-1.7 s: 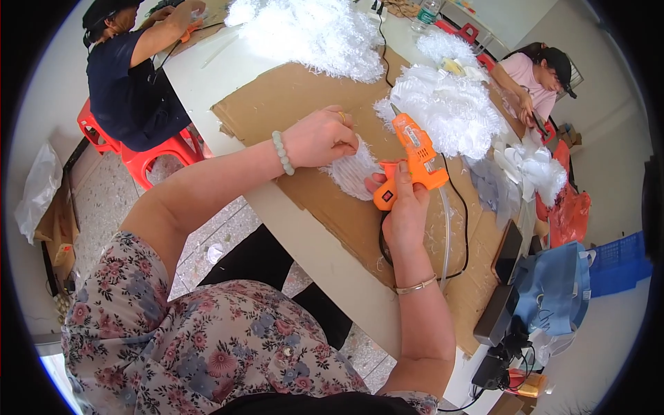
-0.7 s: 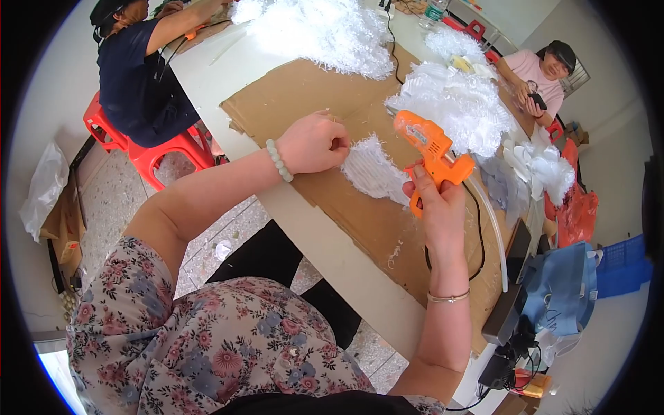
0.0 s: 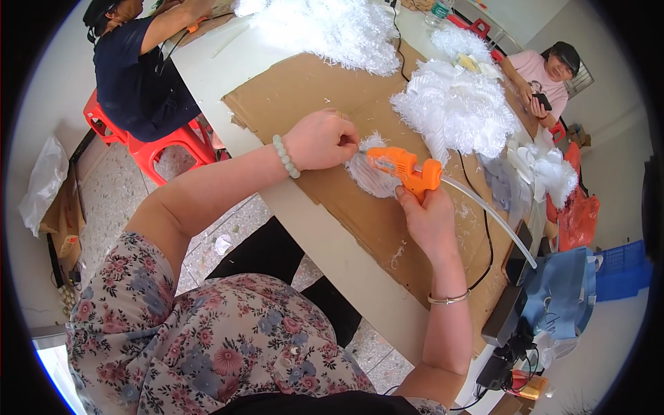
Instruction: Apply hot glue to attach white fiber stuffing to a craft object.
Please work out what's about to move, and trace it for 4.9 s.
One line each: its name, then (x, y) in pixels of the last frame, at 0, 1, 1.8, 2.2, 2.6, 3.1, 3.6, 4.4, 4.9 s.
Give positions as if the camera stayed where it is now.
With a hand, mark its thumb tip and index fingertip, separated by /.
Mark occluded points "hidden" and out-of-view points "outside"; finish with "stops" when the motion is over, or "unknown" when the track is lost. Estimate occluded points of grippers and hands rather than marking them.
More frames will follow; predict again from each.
orange hot glue gun: (405, 168) (408, 187) (406, 185) (402, 181) (411, 189) (425, 199) (433, 199) (437, 202) (433, 198)
small white fringed fabric wing: (373, 171) (374, 165) (372, 161) (373, 159) (375, 163) (381, 166) stops
left hand: (349, 147)/(349, 148) (360, 148)/(355, 147) (339, 162)/(338, 154) (342, 167)/(338, 161) (346, 166)/(344, 159) (362, 148)/(365, 142) (353, 151)/(359, 143) (355, 196)/(365, 189) (353, 200)/(364, 191)
right hand: (402, 192)/(409, 187) (408, 209)/(413, 208) (405, 209)/(407, 201) (402, 203)/(408, 194) (413, 212)/(416, 206) (427, 223)/(429, 218) (434, 221)/(435, 219) (439, 221)/(444, 219) (435, 220)/(439, 214)

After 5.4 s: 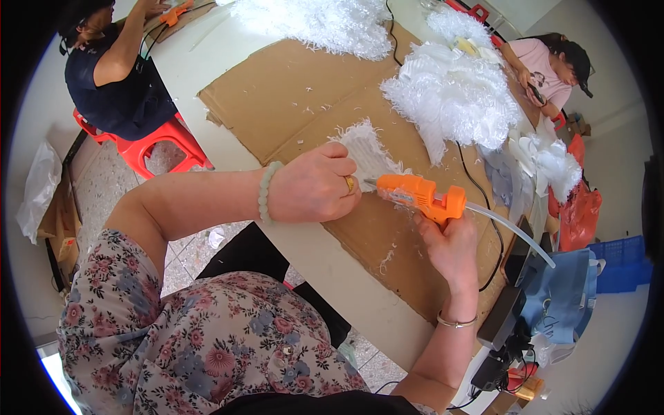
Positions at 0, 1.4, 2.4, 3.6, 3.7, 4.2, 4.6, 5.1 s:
orange hot glue gun: (421, 194) (441, 172) (443, 161) (442, 162) (443, 163) (444, 166) stops
small white fringed fabric wing: (368, 157) (380, 164) (379, 158) (374, 149) (379, 151) (378, 154) (378, 157) (379, 160)
left hand: (332, 199)/(350, 189) (350, 171)/(351, 170) (356, 136)/(359, 129) (335, 137)/(330, 132) (341, 139)/(339, 136) (342, 106)/(349, 105) (353, 126)/(356, 121) (367, 128)/(364, 130)
right hand: (423, 218)/(428, 207) (427, 191)/(425, 191) (428, 174)/(419, 172) (424, 175)/(418, 173) (425, 176)/(418, 174) (429, 178)/(420, 176) (430, 179)/(422, 178) (436, 179)/(427, 178)

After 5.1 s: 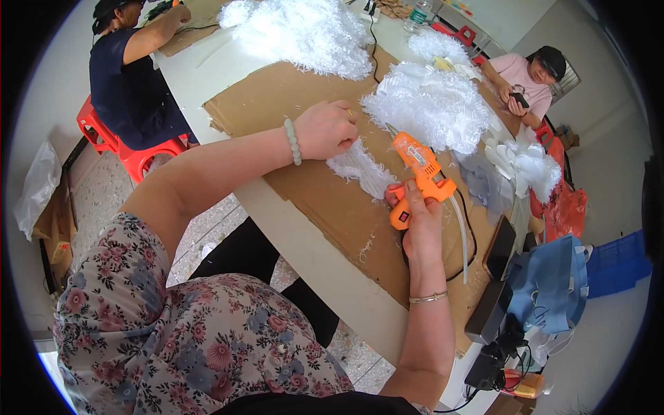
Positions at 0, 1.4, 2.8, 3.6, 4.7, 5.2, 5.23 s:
orange hot glue gun: (423, 169) (439, 218) (426, 219) (414, 211) (421, 221) (418, 218) (417, 218)
small white fringed fabric wing: (360, 167) (382, 191) (380, 186) stops
left hand: (349, 140)/(347, 141) (372, 185)/(385, 184) (372, 174)/(396, 171) (369, 167)/(399, 161) stops
right hand: (412, 181)/(404, 181) (430, 237)/(437, 234) (417, 238)/(426, 235) (407, 230)/(414, 227) (415, 241)/(422, 237) (409, 239)/(417, 235) (408, 238)/(417, 235)

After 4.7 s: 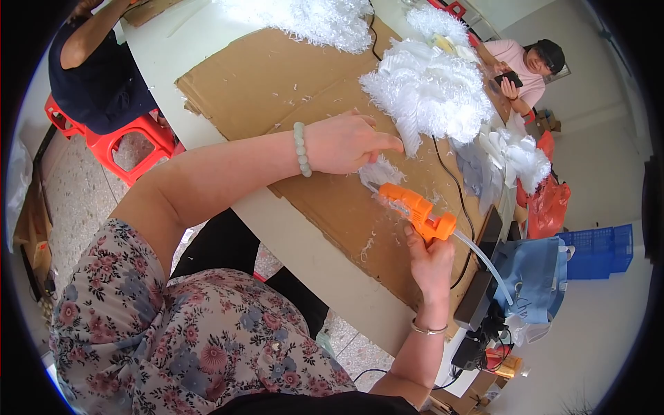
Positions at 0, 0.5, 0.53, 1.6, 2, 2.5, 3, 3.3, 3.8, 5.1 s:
orange hot glue gun: (417, 210) (415, 207) (413, 207) (429, 212) (432, 208) (431, 209) (475, 205) (471, 185) (448, 135) (480, 143)
left hand: (367, 152)/(396, 150) (365, 149)/(395, 150) (365, 148)/(395, 150) (370, 154)/(392, 153) (370, 155)/(392, 153) (366, 165)/(391, 152) (363, 188)/(389, 166) (367, 177)/(387, 158) (355, 149)/(374, 152) (360, 158)/(375, 153)
right hand: (411, 230)/(417, 225) (405, 229)/(413, 224) (404, 228)/(412, 224) (420, 228)/(431, 225) (422, 225)/(432, 226) (428, 225)/(434, 222) (463, 219)/(454, 215) (462, 197)/(451, 196) (435, 142)/(424, 137) (468, 153)/(459, 145)

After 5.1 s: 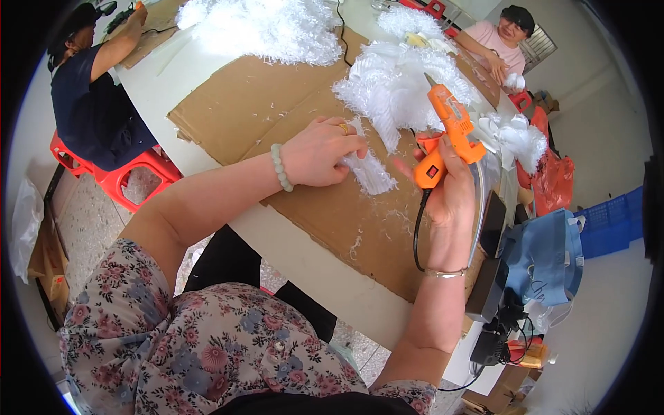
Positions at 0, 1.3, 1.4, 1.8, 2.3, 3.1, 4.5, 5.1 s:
orange hot glue gun: (454, 126) (430, 145) (433, 146) (424, 143) (426, 147) (420, 146) (442, 148) (429, 148)
small white fringed fabric wing: (367, 166) (367, 165) (367, 165) (364, 164) (374, 185) (370, 169) (373, 172) (354, 156)
left hand: (342, 163)/(355, 155) (347, 149)/(355, 150) (347, 150)/(355, 150) (347, 151)/(356, 150) (366, 194)/(376, 181) (357, 165)/(370, 158) (359, 193)/(365, 188) (353, 140)/(351, 134)
right hand: (444, 137)/(434, 132) (420, 164)/(414, 155) (421, 165)/(416, 154) (415, 159)/(407, 151) (417, 158)/(409, 154) (413, 160)/(403, 155) (432, 160)/(423, 152) (418, 164)/(412, 155)

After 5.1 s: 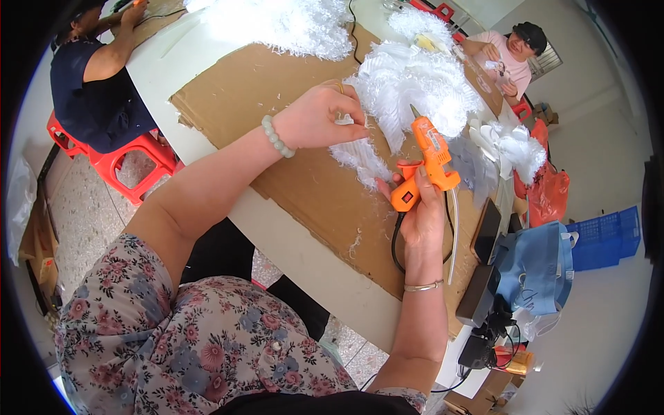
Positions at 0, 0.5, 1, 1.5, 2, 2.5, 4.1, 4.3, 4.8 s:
orange hot glue gun: (434, 154) (446, 154) (451, 156) (440, 184) (424, 182) (419, 179) (471, 174) stops
small white fringed fabric wing: (360, 156) (373, 167) (365, 158) (369, 159) (367, 161) (368, 162) (372, 169) stops
left hand: (360, 140)/(359, 133) (362, 169)/(359, 157) (361, 120)/(364, 121) (360, 124)/(370, 122) (357, 133)/(369, 133) (357, 133)/(369, 135) (352, 145)/(369, 156) (351, 144)/(365, 154) (357, 148)/(383, 158)
right hand: (422, 169)/(417, 159) (432, 169)/(424, 160) (436, 175)/(430, 165) (434, 208)/(432, 198) (420, 205)/(426, 199) (415, 201)/(424, 195) (459, 189)/(456, 186) (459, 188)/(456, 185) (460, 182)/(455, 178)

